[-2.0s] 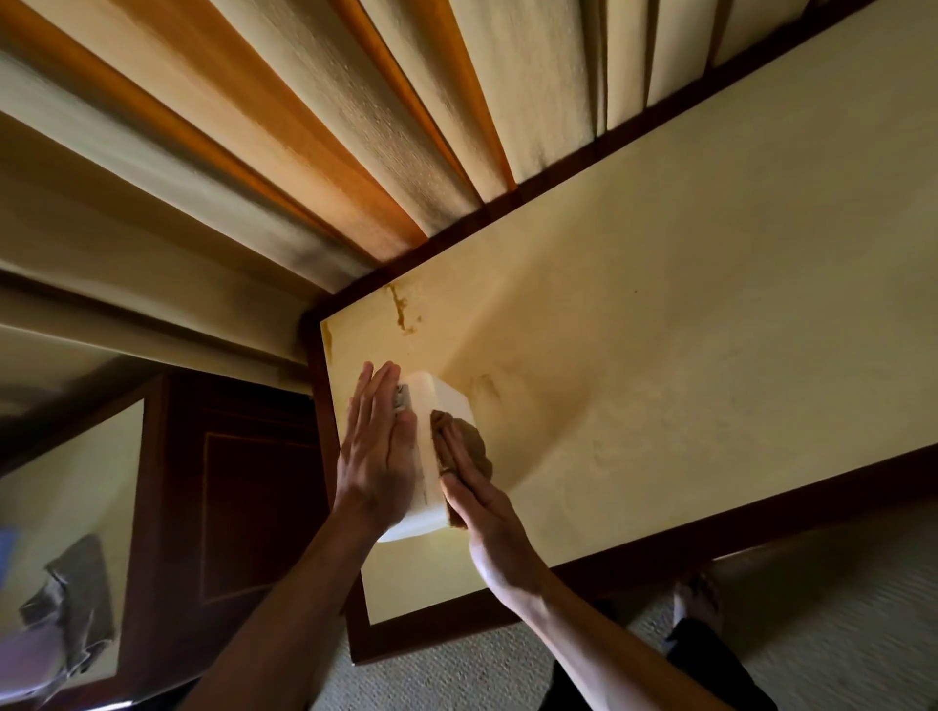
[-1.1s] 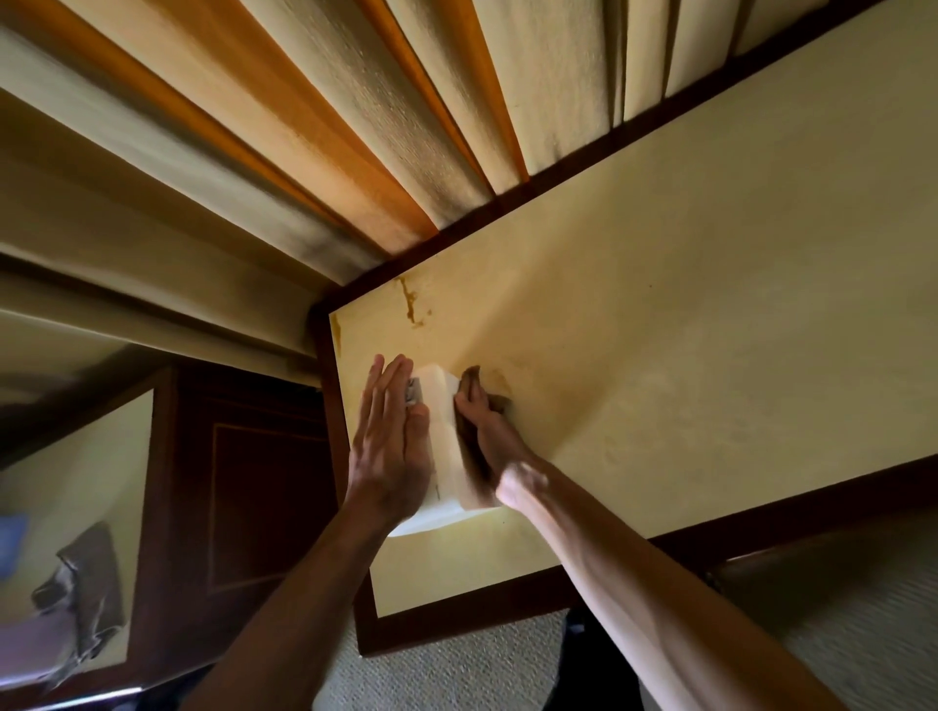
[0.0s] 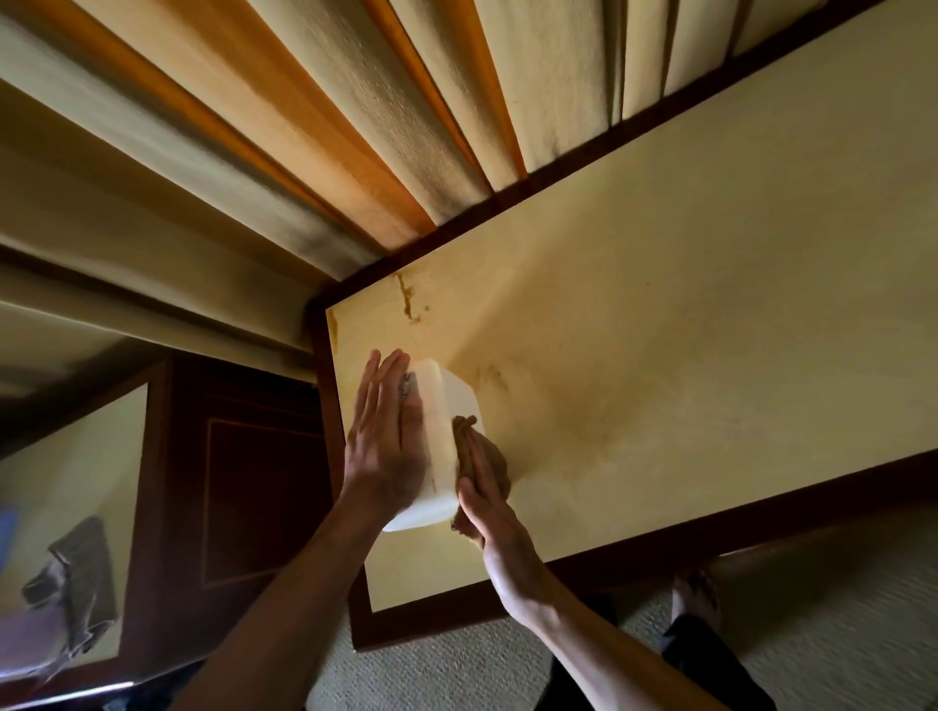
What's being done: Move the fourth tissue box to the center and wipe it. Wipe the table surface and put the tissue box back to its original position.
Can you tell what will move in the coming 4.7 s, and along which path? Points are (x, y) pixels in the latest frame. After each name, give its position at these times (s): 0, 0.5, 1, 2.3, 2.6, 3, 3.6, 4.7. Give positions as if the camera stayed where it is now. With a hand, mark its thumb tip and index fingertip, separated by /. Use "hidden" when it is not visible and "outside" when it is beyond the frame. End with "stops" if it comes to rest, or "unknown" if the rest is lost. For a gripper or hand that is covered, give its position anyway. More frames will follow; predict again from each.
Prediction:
brown folded cloth: (481, 469) (485, 441) (482, 412) (334, 336) (302, 302) (314, 303) (347, 326) (384, 350)
left hand: (412, 389)/(402, 356) (412, 391)/(404, 355) (408, 377)/(400, 345) (304, 334)/(307, 327) (265, 311)/(271, 291) (286, 340)/(290, 328) (354, 328)/(340, 305) (397, 355)/(391, 326)
right hand: (457, 480)/(462, 426) (465, 433)/(462, 405) (484, 390)/(466, 390) (353, 309)/(351, 305) (323, 268)/(321, 271) (364, 312)/(347, 306) (468, 285)/(471, 271) (498, 291)/(513, 260)

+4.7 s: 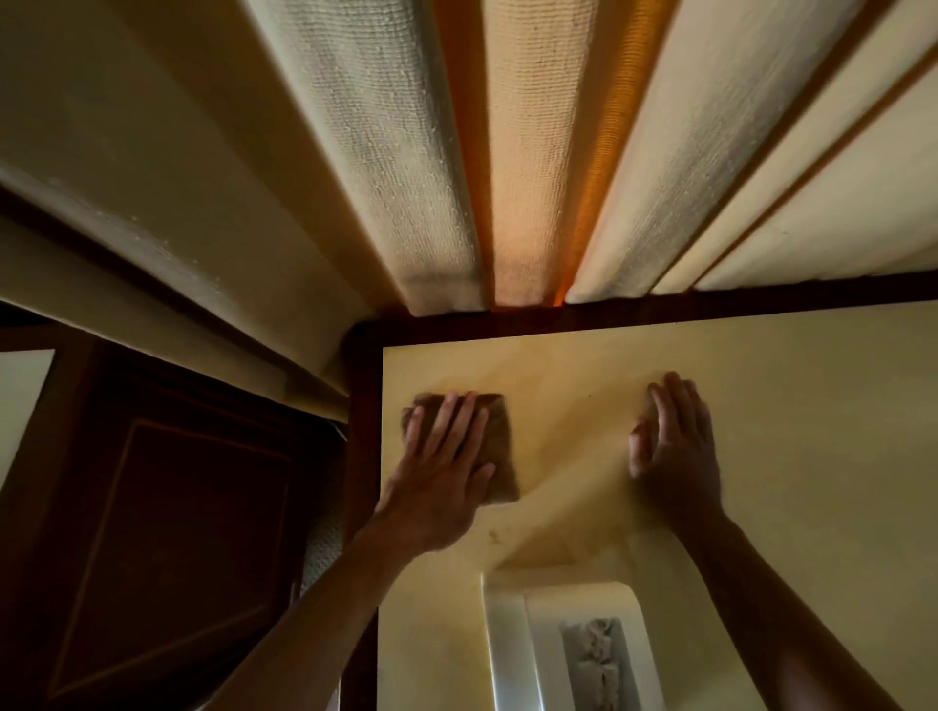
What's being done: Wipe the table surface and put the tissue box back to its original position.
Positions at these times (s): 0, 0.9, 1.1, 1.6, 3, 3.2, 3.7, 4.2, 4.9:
white tissue box with wooden lid: (572, 657) (572, 657) (572, 657) (572, 657) (572, 657) (572, 657) (572, 657) (572, 657) (566, 710)
brown folded cloth: (466, 446) (537, 469) (538, 478) (528, 468) (773, 672) (792, 655) (728, 684) (752, 683) (752, 683)
left hand: (485, 461)/(476, 409) (554, 501)/(548, 434) (536, 480)/(521, 411) (453, 513)/(465, 507) (744, 697)/(749, 647) (758, 690)/(762, 625) outside outside outside
right hand: (638, 425)/(656, 387) (636, 421)/(657, 384) (624, 437)/(618, 412) (558, 542)/(567, 533) (917, 659)/(864, 650) (914, 681)/(893, 668) outside (756, 701)/(714, 609) outside/(556, 655)

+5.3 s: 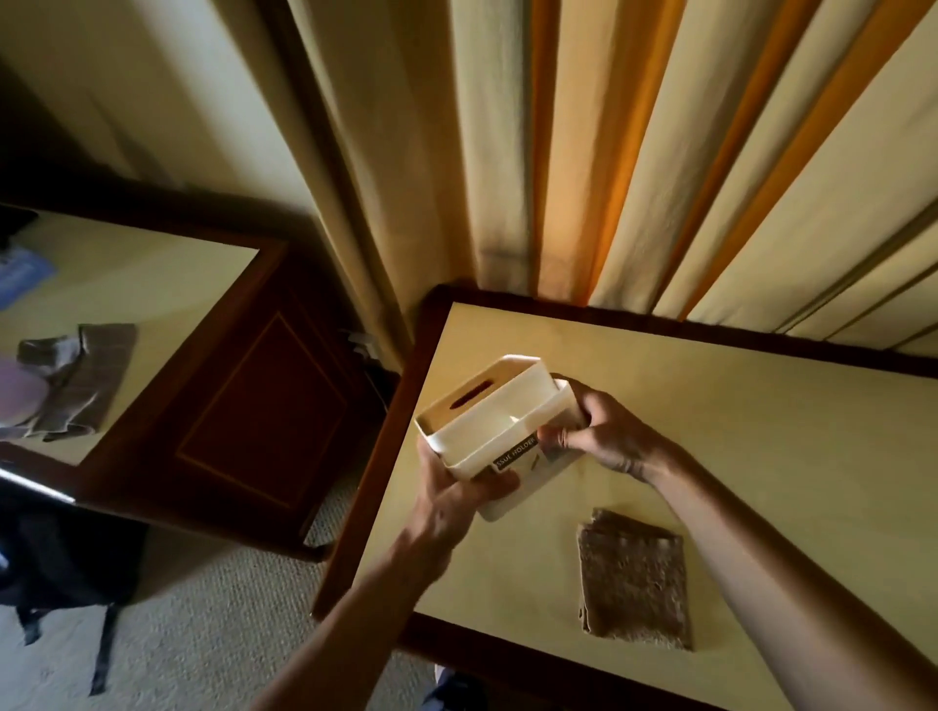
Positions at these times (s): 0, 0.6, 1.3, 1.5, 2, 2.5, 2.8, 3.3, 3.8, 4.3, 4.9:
white tissue box with wooden lid: (500, 435) (478, 355) (481, 320) stops
brown folded cloth: (633, 581) (633, 581) (633, 581) (633, 581) (633, 581) (633, 581) (635, 579) (596, 467) (464, 472) (576, 503) (556, 504)
left hand: (509, 483)/(483, 412) (457, 406)/(443, 315) (452, 370)/(446, 325) (454, 368)/(448, 323) (453, 373)/(429, 327) (422, 511)/(419, 468) (410, 532)/(400, 482) (411, 529)/(401, 481) (411, 532)/(402, 485) (413, 528)/(399, 478) (532, 540)/(544, 486)
right hand: (536, 435)/(530, 395) (488, 398)/(518, 347) (477, 372)/(525, 337) (478, 368)/(523, 333) (511, 391)/(554, 355) (598, 559)/(612, 529) (603, 587)/(635, 552) (563, 468)/(596, 440) (439, 489)/(456, 449) (545, 514)/(575, 476) (566, 562)/(569, 510)

